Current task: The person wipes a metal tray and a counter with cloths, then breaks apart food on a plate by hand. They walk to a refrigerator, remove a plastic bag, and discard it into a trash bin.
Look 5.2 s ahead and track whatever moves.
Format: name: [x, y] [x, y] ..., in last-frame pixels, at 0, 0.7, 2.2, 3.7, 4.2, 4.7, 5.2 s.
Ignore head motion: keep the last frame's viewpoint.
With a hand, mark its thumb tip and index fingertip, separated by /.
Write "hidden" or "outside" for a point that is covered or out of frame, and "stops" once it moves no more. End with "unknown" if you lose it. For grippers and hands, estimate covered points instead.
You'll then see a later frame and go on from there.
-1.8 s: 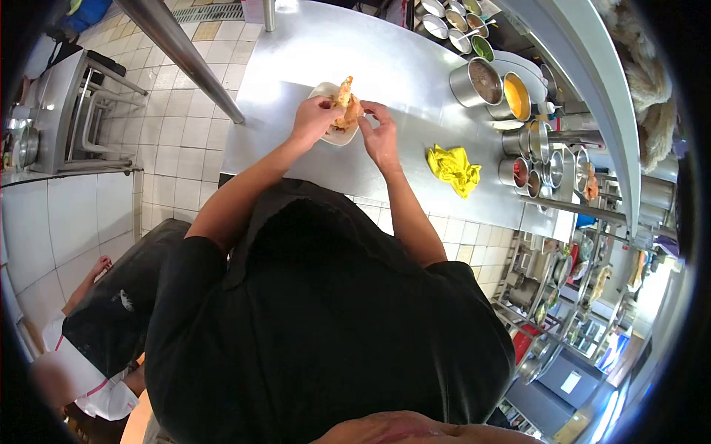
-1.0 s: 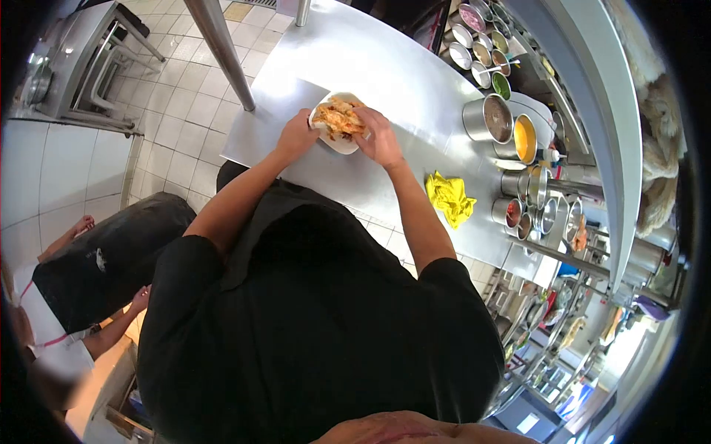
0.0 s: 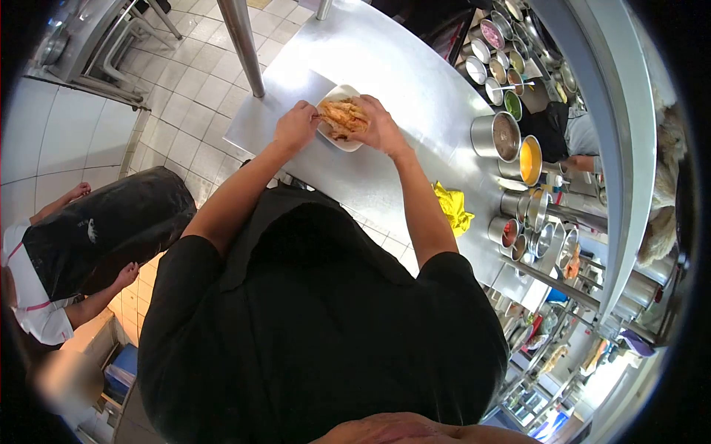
white square dish of fried shrimp: [342, 118] [342, 118] [342, 118] [339, 126] [245, 151] [238, 186] [219, 173]
fried shrimp piece: [345, 111] [347, 108] [367, 91] [354, 107] [264, 134] [253, 174] [237, 161]
left hand: [318, 120]/[314, 116] [316, 120]/[310, 115] [343, 92]/[343, 88] [317, 124]/[319, 122] [223, 152]/[230, 147] [220, 186]/[227, 181] [205, 176]/[214, 169]
right hand: [355, 133]/[356, 100] [355, 131]/[355, 100] [381, 97]/[382, 87] [367, 133]/[365, 128] [334, 118]/[337, 114] [273, 131]/[275, 117] [282, 148]/[288, 142]

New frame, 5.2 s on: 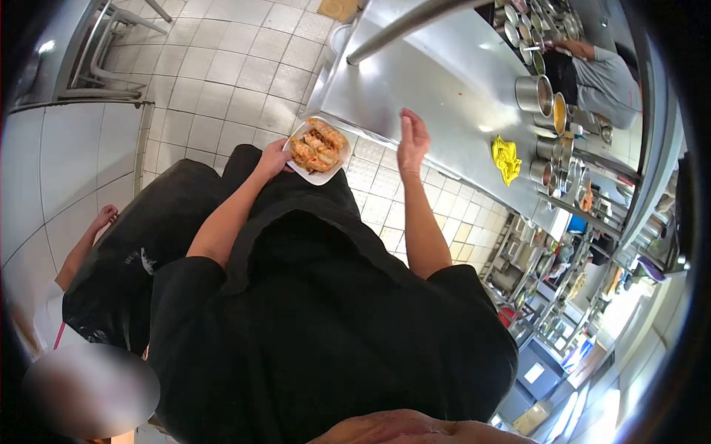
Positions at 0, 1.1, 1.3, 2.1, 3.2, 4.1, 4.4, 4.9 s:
white square dish of fried shrimp: [318, 150] outside outside hidden hidden hidden hidden hidden
fried shrimp piece: [327, 133] outside outside hidden hidden hidden hidden hidden
left hand: [290, 155]/[296, 146] [127, 10]/[133, 4] outside [80, 15]/[83, 12] [82, 11]/[83, 10] [75, 19]/[77, 18] [72, 25]/[74, 24] [54, 40]/[56, 39]
right hand: [406, 119]/[405, 112] outside unknown

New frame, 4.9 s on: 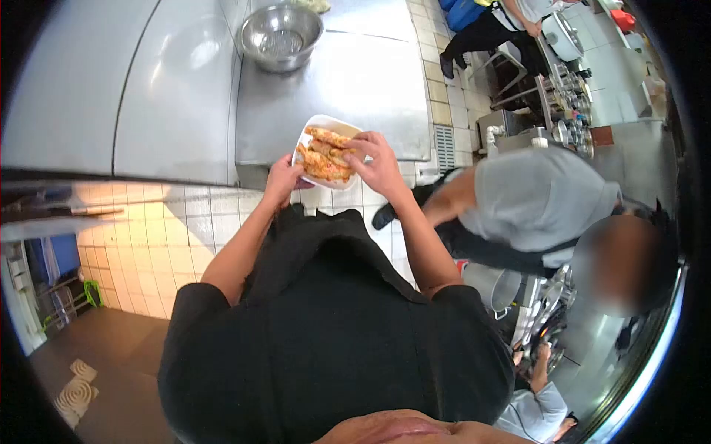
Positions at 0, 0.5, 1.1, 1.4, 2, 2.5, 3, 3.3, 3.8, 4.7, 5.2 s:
white square dish of fried shrimp: [329, 152] [359, 67] [369, 13] outside outside outside hidden hidden hidden hidden hidden
fried shrimp piece: [330, 138] [353, 66] [363, 12] outside hidden hidden hidden hidden hidden hidden hidden
left hand: [303, 168]/[307, 156] [332, 93]/[334, 85] [348, 54]/[340, 53] [315, 120]/[308, 116] [314, 250]/[310, 253] [280, 226]/[278, 231] [310, 406]/[311, 404] [322, 428]/[325, 431] [287, 441]/[292, 442] outside outside
right hand: [350, 156]/[350, 146] [375, 102]/[373, 94] [381, 32]/[379, 32] [369, 6]/[368, 9] [353, 26]/[346, 27] [302, 175]/[298, 178] [262, 278]/[256, 276] [234, 331]/[227, 331] [236, 367]/[236, 369] [230, 398]/[229, 393] [246, 411]/[244, 405]

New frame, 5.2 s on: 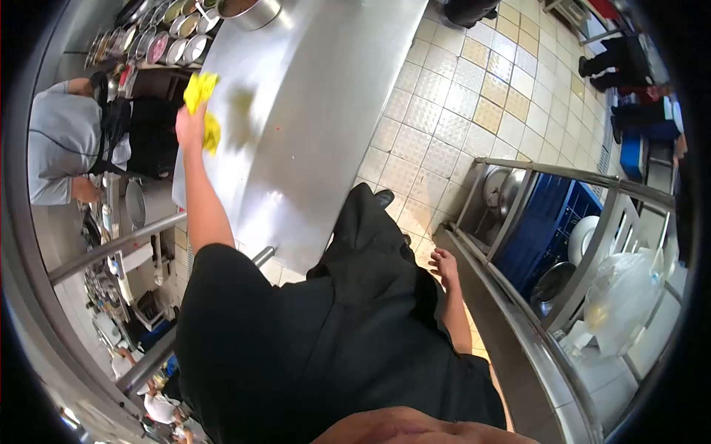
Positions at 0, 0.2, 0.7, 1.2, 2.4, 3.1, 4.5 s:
yellow cloth: [202, 105] [209, 126] [353, 203] [228, 199] [455, 7] outside outside
left hand: [206, 103]/[199, 104] [223, 128]/[202, 128] [344, 212]/[351, 199] [237, 203]/[226, 205] [446, 8]/[453, 5] outside outside
right hand: [433, 253]/[434, 250] [438, 246]/[439, 243] [428, 226]/[426, 222] [464, 210]/[463, 207] [494, 37]/[487, 40] [528, 67]/[528, 72] outside

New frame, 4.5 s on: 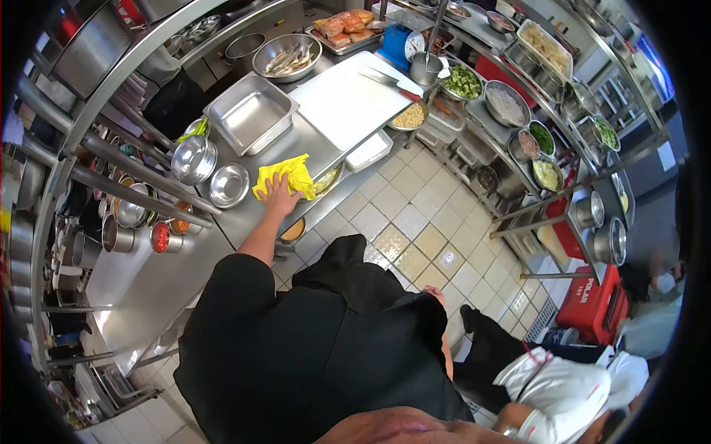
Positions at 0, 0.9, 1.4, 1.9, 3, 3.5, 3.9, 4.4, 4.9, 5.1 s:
yellow cloth: [286, 178] [296, 162] stops
small crumpled plastic bag: hidden [594, 155] [594, 155] [594, 155] [607, 157] [491, 294] [505, 319] [613, 311] [546, 356] [527, 372]
left hand: [301, 194]/[284, 174] [450, 190]/[453, 177] [455, 182]/[453, 171] [493, 175]/[489, 168] [439, 154]/[432, 152] [470, 154]/[469, 155] [528, 208]/[524, 206] [561, 253]/[559, 252] [607, 291]/[606, 294] [615, 289]/[613, 291]
right hand: [425, 289]/[423, 287] [460, 246]/[458, 248] [460, 287]/[460, 284] [507, 231]/[507, 230] [606, 154]/[605, 156] [500, 298]/[496, 293] [511, 318]/[508, 319] [610, 326]/[614, 312] [552, 354]/[550, 356] [531, 371]/[531, 371]

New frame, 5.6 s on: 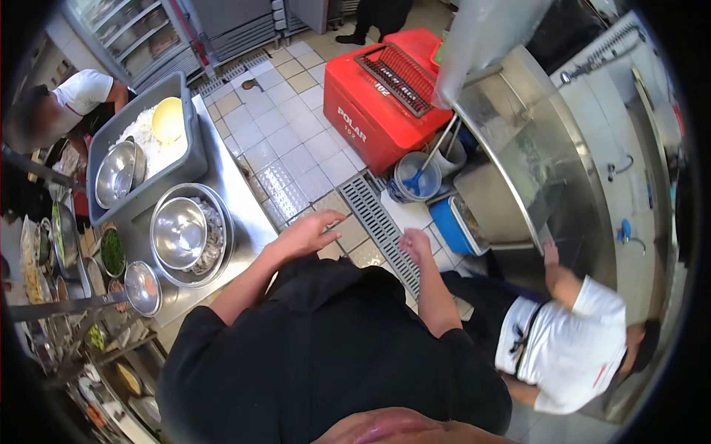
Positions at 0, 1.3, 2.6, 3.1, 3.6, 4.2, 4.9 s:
small crumpled plastic bag: [404, 239] hidden [216, 24] [204, 28] [191, 33] [114, 45] hidden
glass refrigerator door: [128, 31] [128, 31] [128, 31] [135, 20] [133, 20] [127, 22] [117, 63]
left hand: [338, 236]/[344, 218] [257, 50]/[250, 51] [143, 32]/[136, 36] [95, 41]/[90, 50] [92, 42]/[91, 48] [96, 58]/[100, 61] [92, 104]/[93, 103]
right hand: [406, 233]/[406, 234] [332, 64]/[334, 66] [213, 24]/[214, 26] [204, 26]/[207, 27] [188, 32]/[192, 33] [113, 47]/[113, 47] [154, 32]/[156, 32]

